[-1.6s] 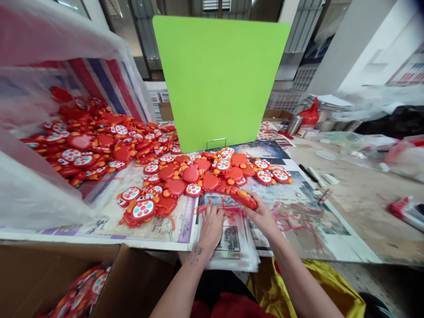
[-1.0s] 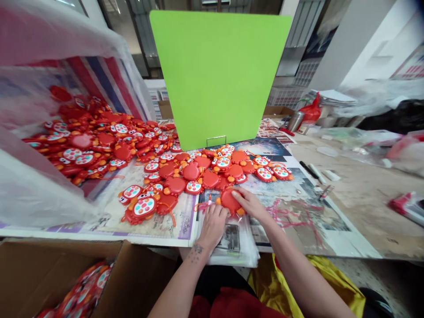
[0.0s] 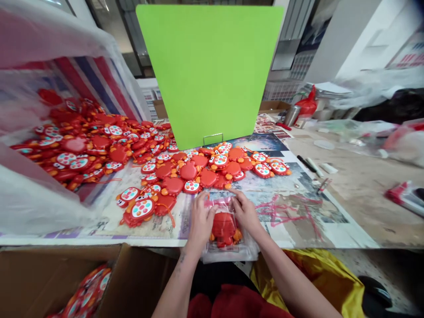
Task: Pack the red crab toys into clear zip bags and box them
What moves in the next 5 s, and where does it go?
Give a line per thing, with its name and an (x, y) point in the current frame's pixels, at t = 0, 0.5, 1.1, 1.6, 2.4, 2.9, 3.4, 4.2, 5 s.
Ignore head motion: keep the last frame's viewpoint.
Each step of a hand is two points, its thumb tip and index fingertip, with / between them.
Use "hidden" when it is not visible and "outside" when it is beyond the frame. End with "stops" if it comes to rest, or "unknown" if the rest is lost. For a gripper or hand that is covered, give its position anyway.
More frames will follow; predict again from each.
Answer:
red crab toy: (225, 229) (226, 233) (229, 228) (228, 228) (227, 227) (217, 218) outside hidden hidden
clear zip bag: (224, 224) (226, 228) (227, 226) (227, 226) (225, 225) (217, 219) outside hidden hidden
red crab toy: (142, 208) (142, 208) (142, 208) (142, 208) (142, 208) (142, 208) (142, 208) (209, 198) (254, 199)
left hand: (214, 205)/(210, 195) (217, 207)/(220, 201) (216, 208)/(219, 202) (215, 208)/(215, 210) (208, 213)/(208, 215) (200, 207)/(194, 200) (109, 226)/(71, 218) (210, 205)/(203, 193) (236, 240)/(232, 227)
right hand: (232, 199)/(227, 190) (221, 205)/(212, 195) (245, 192)/(240, 189) (256, 195)/(254, 195) (244, 206)/(242, 210) (242, 206)/(237, 204) (241, 208)/(237, 209) (229, 213)/(224, 204) (258, 197)/(257, 197)

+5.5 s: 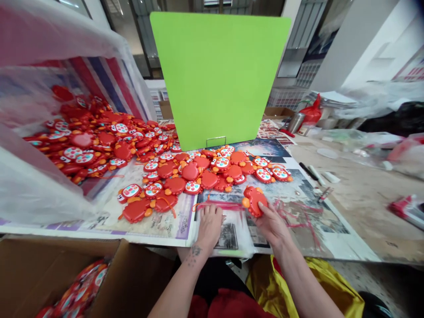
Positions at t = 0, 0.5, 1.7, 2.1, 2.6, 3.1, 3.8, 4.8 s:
red crab toy: (256, 201) (238, 197) (222, 224) (219, 232) (218, 231) (221, 232) (225, 228) (214, 227)
clear zip bag: (228, 228) (228, 230) (222, 230) (219, 227) (217, 228) (220, 230) (224, 227) (212, 224)
left hand: (223, 216)/(221, 216) (221, 219)/(228, 213) (219, 210)/(220, 214) (207, 209)/(205, 204) (210, 211)/(212, 204) (212, 209)/(214, 202) (210, 211)/(210, 205) (209, 211)/(210, 208)
right hand: (257, 203)/(261, 195) (242, 199)/(242, 188) (233, 206)/(227, 196) (233, 203)/(228, 195) (215, 205)/(209, 194) (209, 202)/(201, 193) (222, 200)/(215, 188) (202, 206)/(197, 198)

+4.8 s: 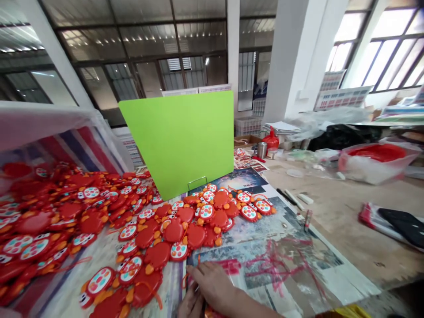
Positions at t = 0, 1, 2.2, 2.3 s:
red crab toy: (213, 313) (227, 310) outside (210, 315)
clear zip bag: (211, 306) (225, 306) outside outside
left hand: (204, 290)/(206, 278) (210, 288)/(210, 285) (189, 300)/(198, 295) (187, 296)/(195, 293)
right hand: (196, 280)/(188, 270) (268, 237)/(255, 228) unknown

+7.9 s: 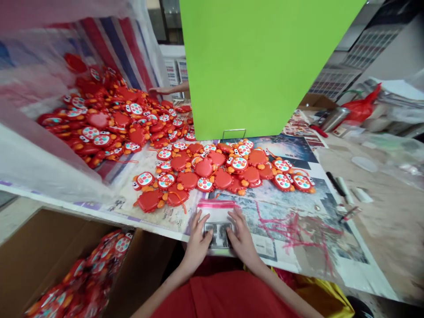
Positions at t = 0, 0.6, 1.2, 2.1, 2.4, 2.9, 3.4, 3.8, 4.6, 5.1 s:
red crab toy: (284, 182) (284, 182) (261, 186) (237, 209) (225, 203) (219, 218) (223, 236) (221, 232) (226, 233) (227, 234)
clear zip bag: (218, 226) (222, 227) (221, 232) stops
left hand: (209, 230)/(210, 217) (212, 215)/(216, 211) (217, 218)/(217, 214) (220, 218)/(221, 210) (222, 219)/(223, 219) (220, 217)/(220, 217) (221, 217)/(222, 220) (211, 209)/(208, 203) (217, 214)/(221, 210) (216, 213)/(215, 213)
right hand: (229, 229)/(227, 215) (298, 167)/(303, 166) (264, 173)/(264, 168) (243, 216)/(239, 200) (227, 204)/(224, 189) (218, 202)/(212, 199) (230, 211)/(223, 201) (235, 206)/(230, 197) (240, 201)/(236, 195) (254, 205)/(251, 205)

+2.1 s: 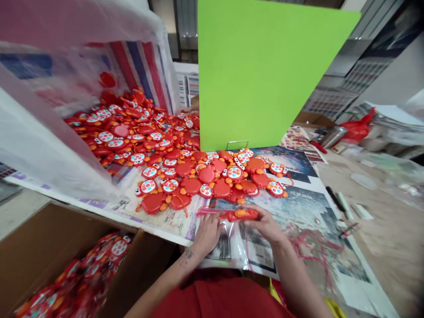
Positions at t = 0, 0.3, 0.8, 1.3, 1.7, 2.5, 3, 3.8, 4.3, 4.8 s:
red crab toy: (238, 215) (228, 208) (220, 223) (224, 241) (222, 235) (227, 238) (227, 239) (224, 233) hidden hidden
left hand: (221, 224)/(222, 216) (223, 225)/(223, 225) (221, 223)/(221, 223) (222, 222)/(223, 225) (213, 214)/(210, 208) (219, 219)/(222, 216) (217, 218)/(216, 218) (213, 216)/(211, 212) unknown
right hand: (244, 222)/(241, 207) (229, 209)/(226, 195) (220, 207)/(215, 205) (231, 217)/(224, 207) (237, 212)/(232, 203) (242, 208)/(238, 203) (255, 213)/(252, 214) (244, 220)/(238, 218) (253, 193)/(257, 186) unknown

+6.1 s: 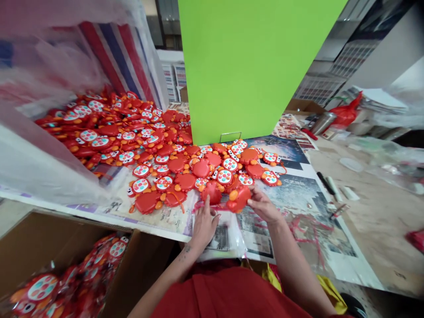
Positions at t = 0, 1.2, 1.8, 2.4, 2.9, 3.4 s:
red crab toy: (240, 198) (221, 214) (219, 232) (225, 238) (225, 236) (223, 233)
left hand: (217, 215)/(210, 196) (219, 219)/(219, 217) (208, 209)/(202, 199) (215, 217)/(218, 212) (215, 217)/(221, 213) (212, 214)/(212, 214)
right hand: (247, 199)/(244, 188) (233, 211)/(226, 202) (232, 206)/(225, 196) (218, 211)/(210, 200) (227, 204)/(221, 199) (286, 208)/(278, 199)

